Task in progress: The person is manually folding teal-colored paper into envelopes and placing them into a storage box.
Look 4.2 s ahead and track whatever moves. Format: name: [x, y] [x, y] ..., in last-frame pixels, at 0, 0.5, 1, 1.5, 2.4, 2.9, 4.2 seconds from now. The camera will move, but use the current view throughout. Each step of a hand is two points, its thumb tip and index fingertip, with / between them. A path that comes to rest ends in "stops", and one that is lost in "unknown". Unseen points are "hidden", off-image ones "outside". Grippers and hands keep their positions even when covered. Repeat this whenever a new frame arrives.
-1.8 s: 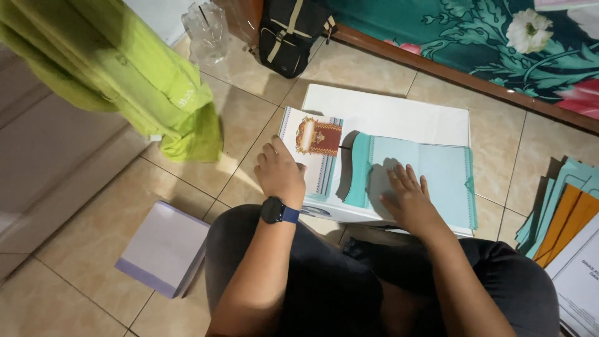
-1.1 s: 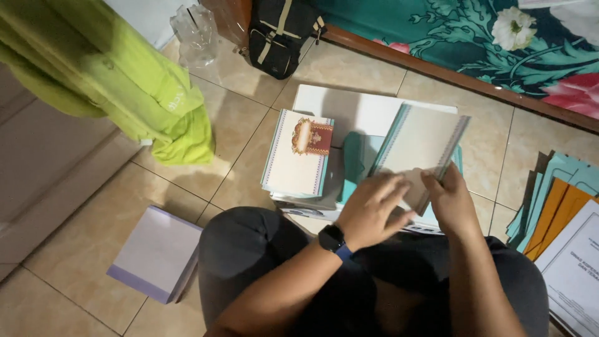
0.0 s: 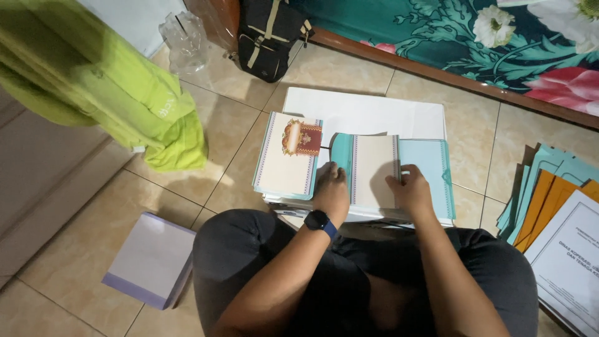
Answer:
teal and cream folded invitation card: [372, 170] [367, 165] [367, 167] [385, 177] [389, 178] [400, 174] [419, 178]
left hand: [343, 184]/[340, 170] [348, 194]/[339, 174] [341, 186]/[339, 171] [344, 187]/[349, 170] [348, 187]/[345, 170] [343, 184]/[348, 169] [291, 165]/[261, 151]
right hand: [389, 181]/[403, 171] [352, 193]/[350, 180] [351, 214]/[350, 193] [410, 164]/[426, 175] [376, 160]/[390, 142] [370, 212]/[391, 186] [373, 193]/[392, 171]

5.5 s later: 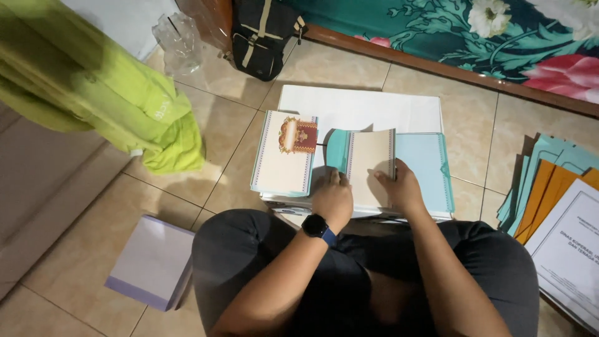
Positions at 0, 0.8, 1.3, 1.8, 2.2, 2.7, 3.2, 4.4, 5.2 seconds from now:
teal and cream folded invitation card: [368, 168] [364, 167] [364, 164] [386, 171] [389, 171] [393, 170] [389, 168] [424, 161] [424, 161]
teal and cream folded invitation card: [285, 154] [285, 154] [285, 154] [285, 154] [285, 154] [285, 154] [285, 154] [291, 155] [380, 149]
left hand: [349, 188]/[342, 177] [336, 183]/[337, 171] [333, 183]/[329, 154] [337, 189]/[341, 171] [338, 189]/[341, 171] [337, 194]/[342, 171] [345, 198]/[350, 175] [283, 164]/[262, 158] [346, 177]/[354, 160]
right hand: [375, 173]/[393, 161] [344, 196]/[343, 179] [343, 186]/[341, 183] [410, 171]/[430, 182] [377, 171]/[388, 153] [401, 170]/[421, 155] [428, 150]/[454, 152] [304, 199]/[302, 176] [394, 165]/[391, 153]

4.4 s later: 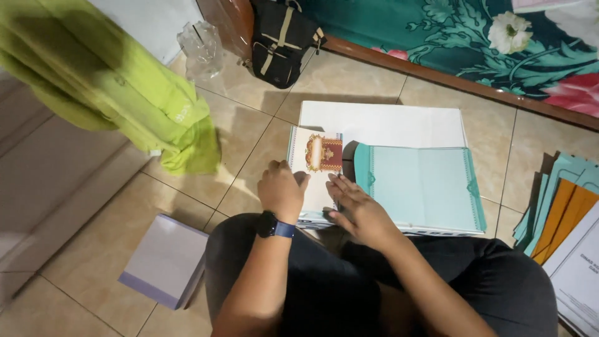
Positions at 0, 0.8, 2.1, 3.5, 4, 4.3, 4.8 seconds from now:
teal and cream folded invitation card: [315, 168] [408, 167] [397, 183] [391, 184] [390, 186] [390, 185] [418, 187]
left hand: [307, 177]/[286, 171] [374, 195]/[383, 178] [369, 204]/[370, 184] [372, 201]/[368, 184] [366, 193]/[366, 185] [362, 190]/[362, 181] [367, 201]/[370, 184]
right hand: [330, 215]/[328, 191] [422, 183]/[418, 170] [411, 191]/[421, 194] [420, 197]/[416, 168] [364, 183]/[371, 181] [370, 194]/[368, 183] [441, 189]/[450, 185]

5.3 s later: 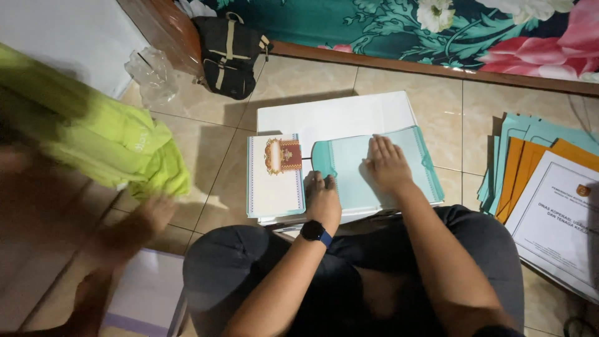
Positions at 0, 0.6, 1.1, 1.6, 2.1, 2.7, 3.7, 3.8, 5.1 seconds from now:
teal and cream folded invitation card: [374, 171] [374, 171] [372, 171] [372, 172] [401, 168] stops
teal and cream folded invitation card: [276, 175] [276, 175] [276, 175] [276, 175] [276, 175] [282, 176] [282, 176] [282, 167] [353, 174]
left hand: [331, 195]/[330, 177] [330, 195]/[329, 175] [331, 193]/[328, 175] [330, 195]/[327, 177] [304, 185]/[307, 178] [260, 180]/[247, 181] [257, 177]/[250, 175] [273, 175]/[267, 171] [331, 207]/[329, 188]
right hand: [366, 159]/[373, 139] [361, 162]/[370, 142] [383, 166]/[408, 151] [391, 160]/[420, 148] [380, 167]/[407, 143] [290, 219]/[285, 188] [294, 215]/[282, 191] [292, 216]/[283, 192] [353, 184]/[377, 156]

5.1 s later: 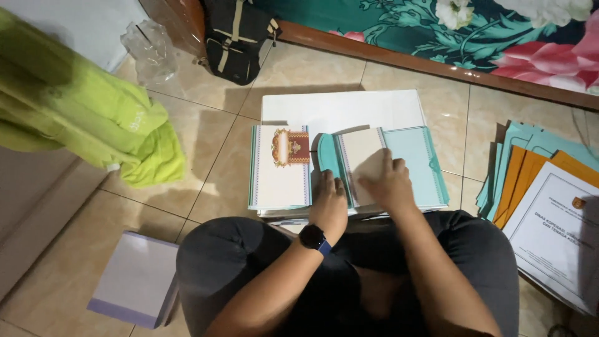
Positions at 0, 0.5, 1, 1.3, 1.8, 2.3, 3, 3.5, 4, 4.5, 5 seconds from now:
teal and cream folded invitation card: [360, 168] [357, 166] [361, 170] [361, 170] [361, 171] [359, 171] [381, 171] [378, 172] [413, 168] stops
teal and cream folded invitation card: [282, 167] [282, 167] [282, 167] [282, 167] [282, 167] [282, 167] [282, 167] [282, 167] [287, 165] [290, 163] [376, 164]
left hand: [338, 200]/[338, 181] [341, 196]/[332, 174] [343, 189]/[334, 173] [342, 189]/[334, 173] [337, 200]/[330, 176] [334, 194]/[329, 180] [332, 195]/[327, 179] [340, 195]/[332, 176] [282, 163]/[263, 153] [271, 166]/[259, 160] [382, 217]/[378, 183]
right hand: [361, 179]/[388, 152] [348, 191]/[378, 157] [359, 180]/[388, 166] [357, 180]/[387, 162] [340, 197]/[367, 158] [339, 187]/[343, 180] [376, 182]/[376, 158] [408, 162]/[435, 156] [321, 190]/[327, 164] [304, 200]/[308, 172] [387, 166]/[397, 156]

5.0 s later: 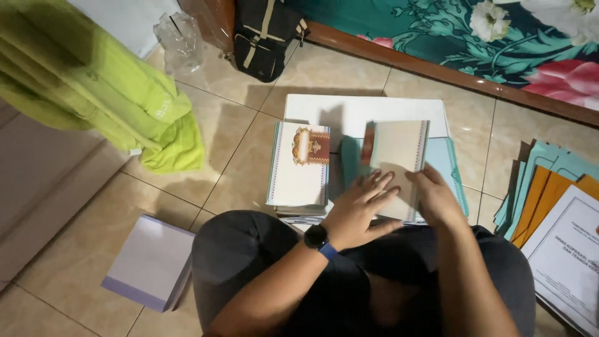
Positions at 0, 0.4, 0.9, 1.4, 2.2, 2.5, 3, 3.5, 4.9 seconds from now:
teal and cream folded invitation card: [395, 168] [382, 176] [381, 175] [379, 177] [378, 175] [378, 177] [402, 177] [398, 180] [397, 180]
left hand: [401, 221]/[400, 188] [360, 193]/[358, 184] [353, 199]/[351, 175] [355, 202]/[351, 178] [351, 200]/[346, 173] [357, 198]/[348, 177] [351, 194]/[346, 178] [351, 193]/[346, 176] [289, 167]/[278, 168]
right hand: [407, 171]/[416, 162] [401, 180]/[408, 172] [406, 181]/[413, 168] [374, 188]/[370, 170] [371, 214]/[356, 188] [368, 216]/[357, 201] [451, 192]/[461, 178] [389, 160]/[398, 144] [318, 193]/[320, 169]

